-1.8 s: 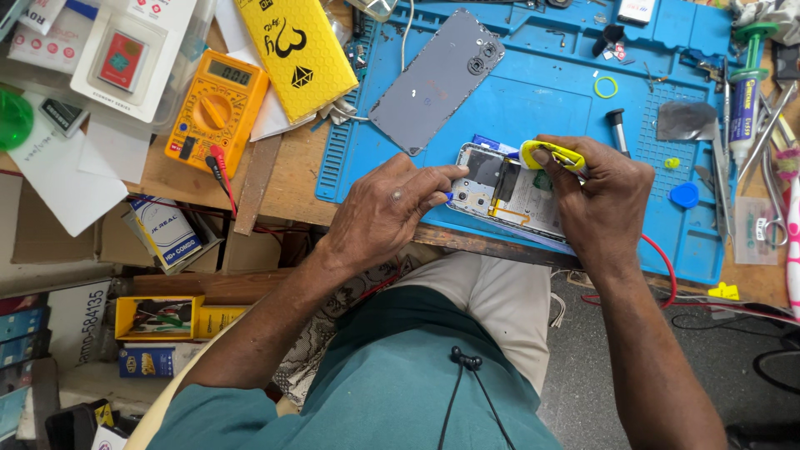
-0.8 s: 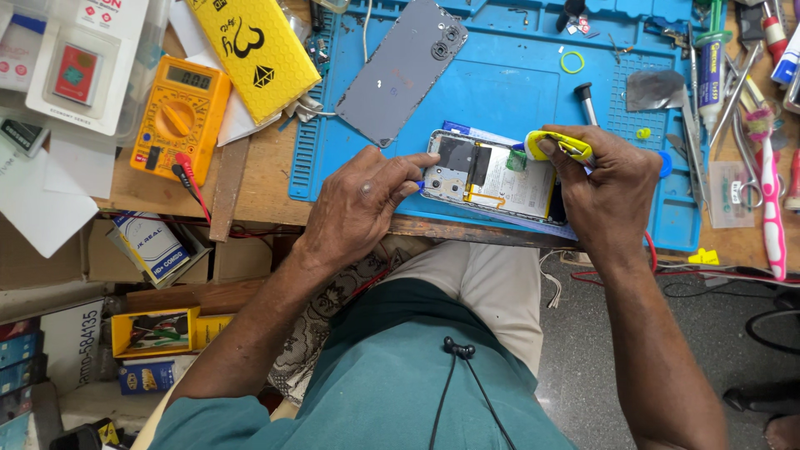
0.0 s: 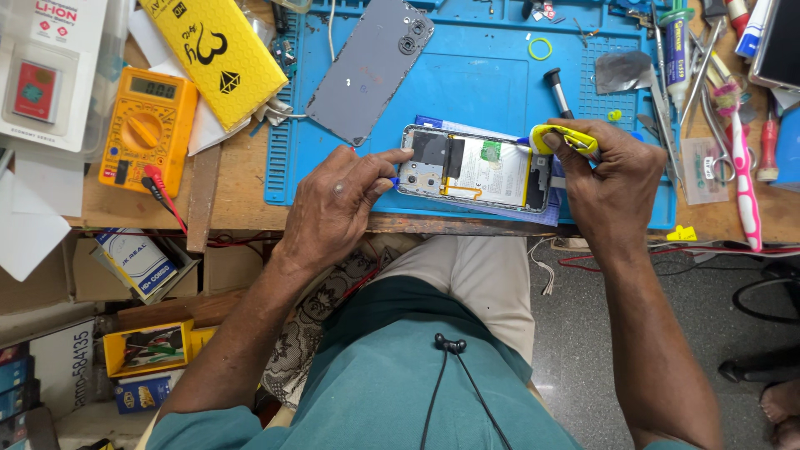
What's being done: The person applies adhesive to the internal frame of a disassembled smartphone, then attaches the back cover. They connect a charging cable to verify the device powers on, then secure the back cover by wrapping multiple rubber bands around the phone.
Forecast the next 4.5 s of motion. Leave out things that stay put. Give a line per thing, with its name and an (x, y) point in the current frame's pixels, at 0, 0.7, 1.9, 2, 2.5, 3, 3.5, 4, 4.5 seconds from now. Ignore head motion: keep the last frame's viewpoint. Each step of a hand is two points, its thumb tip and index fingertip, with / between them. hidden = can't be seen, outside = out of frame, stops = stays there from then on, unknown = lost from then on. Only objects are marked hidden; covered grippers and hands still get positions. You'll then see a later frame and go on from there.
yellow glue tube: (562, 140) (595, 152) (596, 195) (595, 200) (590, 217) (589, 214) (461, 134) (449, 131) (446, 148)
small blue glue cap: (394, 181) (392, 182) (394, 179) (395, 179) (394, 179) (393, 178) (363, 157) stops
left hand: (394, 182)/(403, 155) (392, 183)/(407, 154) (395, 180)/(407, 153) (394, 179)/(408, 153) (393, 179)/(407, 153) (391, 177)/(405, 149) (356, 154)/(368, 139) (358, 154)/(365, 151) (358, 153)/(366, 151)
right hand: (549, 135)/(554, 122) (577, 146)/(584, 133) (583, 188)/(591, 177) (582, 193)/(591, 177) (580, 209)/(589, 190) (575, 208)/(582, 195) (448, 131)/(451, 114) (435, 128)/(440, 118) (442, 148)/(436, 131)

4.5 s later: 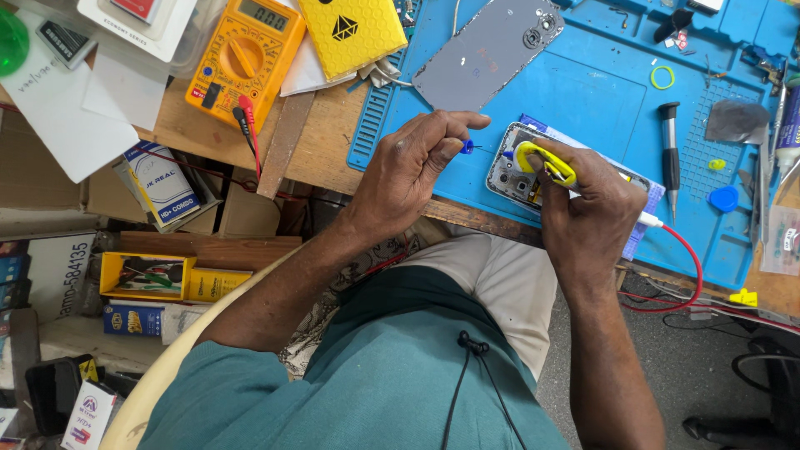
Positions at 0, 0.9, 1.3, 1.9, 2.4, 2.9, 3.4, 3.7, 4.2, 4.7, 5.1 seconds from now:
yellow glue tube: (545, 161) (536, 190) (531, 205) (542, 220) (559, 229) (577, 236) (602, 246) (612, 251) (632, 261) (652, 268) (662, 272)
small blue glue cap: (466, 146) (498, 161) (508, 163) (504, 162) (501, 163) (497, 161) (495, 161) (493, 161) (488, 159) stops
left hand: (464, 142)/(465, 141) (496, 162)/(516, 142) (505, 160)/(509, 154) (503, 161)/(509, 156) (502, 161)/(510, 159) (498, 161)/(510, 154) (499, 160)/(508, 157) (496, 158)/(508, 156) stops
right hand: (539, 160)/(541, 141) (540, 189)/(534, 173) (530, 202)/(530, 186) (543, 219)/(542, 200) (558, 224)/(558, 213) (568, 227)/(577, 218) (596, 240)/(603, 231) (603, 240)/(615, 236) (622, 248)/(635, 244) (640, 254)/(652, 251) (653, 260)/(663, 256)

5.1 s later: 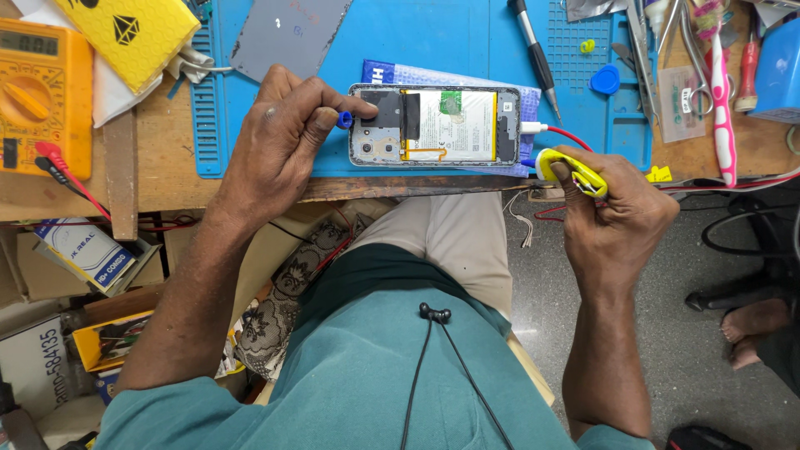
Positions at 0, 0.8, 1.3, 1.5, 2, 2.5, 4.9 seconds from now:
yellow glue tube: (571, 170) (570, 178) (609, 181) (610, 182) (603, 188) (594, 195) outside
small blue glue cap: (345, 119) (427, 129) (445, 115) (450, 117) (449, 118) (444, 122) hidden
phone back cover: (288, 31) (288, 31) (288, 31) (288, 31) (288, 31) (288, 31) outside
left hand: (343, 115)/(365, 114) (431, 140)/(439, 115) (448, 125)/(462, 105) (452, 127)/(465, 108) (452, 129)/(463, 108) (451, 132)/(457, 112) outside
right hand: (560, 161)/(567, 153) (531, 151)/(546, 108) (541, 140)/(551, 100) (541, 142)/(552, 102) (541, 143)/(550, 106) (536, 150)/(542, 111) outside

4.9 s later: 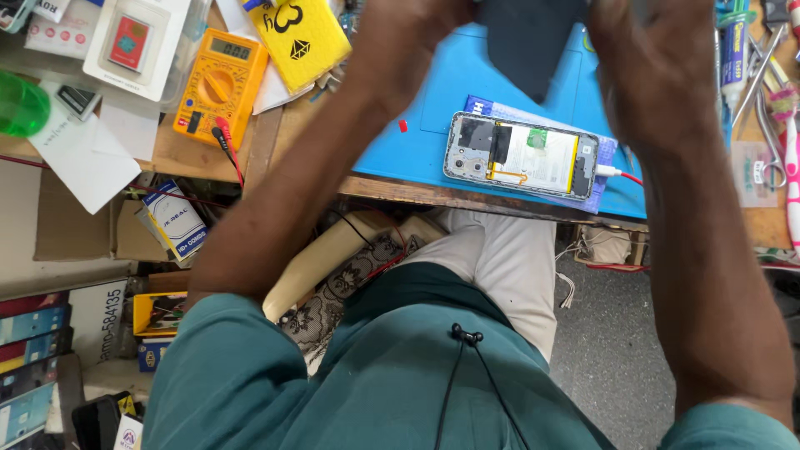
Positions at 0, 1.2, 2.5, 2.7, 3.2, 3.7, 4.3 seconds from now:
smartphone body: (521, 155) (521, 155) (531, 145) (549, 119) (576, 184) (568, 182) (568, 135)
phone back cover: (531, 37) (502, 141) (516, 133) (544, 114) (613, 196) (611, 197) (616, 150)
red charging cable: (631, 177) hidden hidden hidden (573, 304) (555, 309) (562, 305)
left hand: outside (423, 128)/(431, 103) (442, 147)/(443, 101) (487, 115)/(506, 101) (586, 142)/(605, 131) (614, 137)/(613, 134) (620, 87)/(619, 91)
right hand: (620, 21)/(608, 42) (500, 187)/(487, 147) (511, 176)/(497, 127) (520, 167)/(538, 104) (645, 126)/(647, 111) (623, 139)/(657, 112) (622, 194)/(622, 179)

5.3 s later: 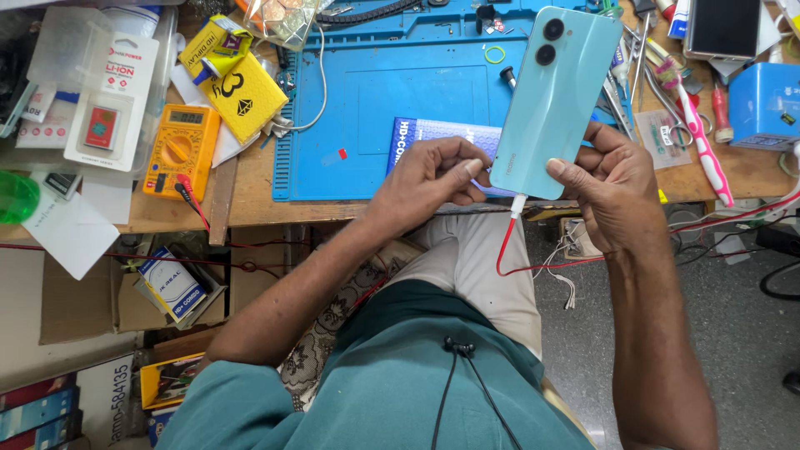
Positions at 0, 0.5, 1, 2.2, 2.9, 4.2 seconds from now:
smartphone body: (555, 103) (553, 107) (552, 111) (544, 110) (537, 116) (466, 139)
phone back cover: (555, 103) (553, 107) (552, 111) (544, 110) (537, 116) (466, 139)
red charging cable: (501, 269) (499, 267) (499, 268) (494, 267) (491, 269) (490, 284)
left hand: (478, 164)/(489, 164) (480, 174)/(478, 171) (478, 171)/(478, 176) (471, 175)/(464, 174) (430, 214)/(422, 167) (455, 147)/(472, 127)
right hand: (549, 164)/(556, 122) (546, 167)/(553, 128) (544, 171)/(553, 131) (536, 172)/(546, 134) (534, 176)/(541, 134) (498, 193)/(506, 137)

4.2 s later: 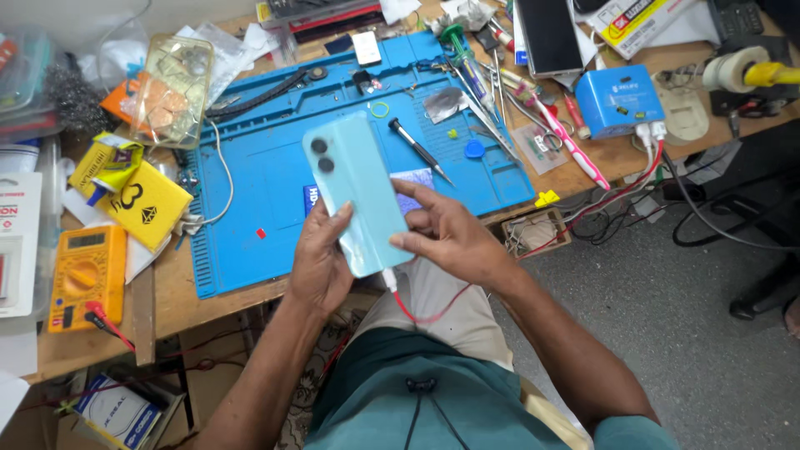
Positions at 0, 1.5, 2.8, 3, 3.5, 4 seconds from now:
smartphone body: (358, 194) (308, 165) (377, 186) (389, 203) (403, 212) (414, 209)
phone back cover: (358, 194) (308, 165) (377, 186) (389, 203) (403, 212) (414, 209)
red charging cable: (419, 320) (383, 280) (405, 305) (407, 317) (402, 331) (408, 334)
small grey-white rag: (465, 13) (424, 106) (406, 152) (418, 110) (405, 131) (392, 128)
left hand: (348, 205)/(361, 181) (314, 173)/(305, 151) (379, 196)/(360, 161) (392, 212)/(379, 173) (402, 224)/(391, 177) (418, 224)/(400, 169)
right hand: (401, 234)/(395, 182) (438, 104)/(433, 95) (408, 158)/(411, 163) (407, 132)/(403, 123) (398, 138)/(426, 146) (389, 146)/(411, 150)

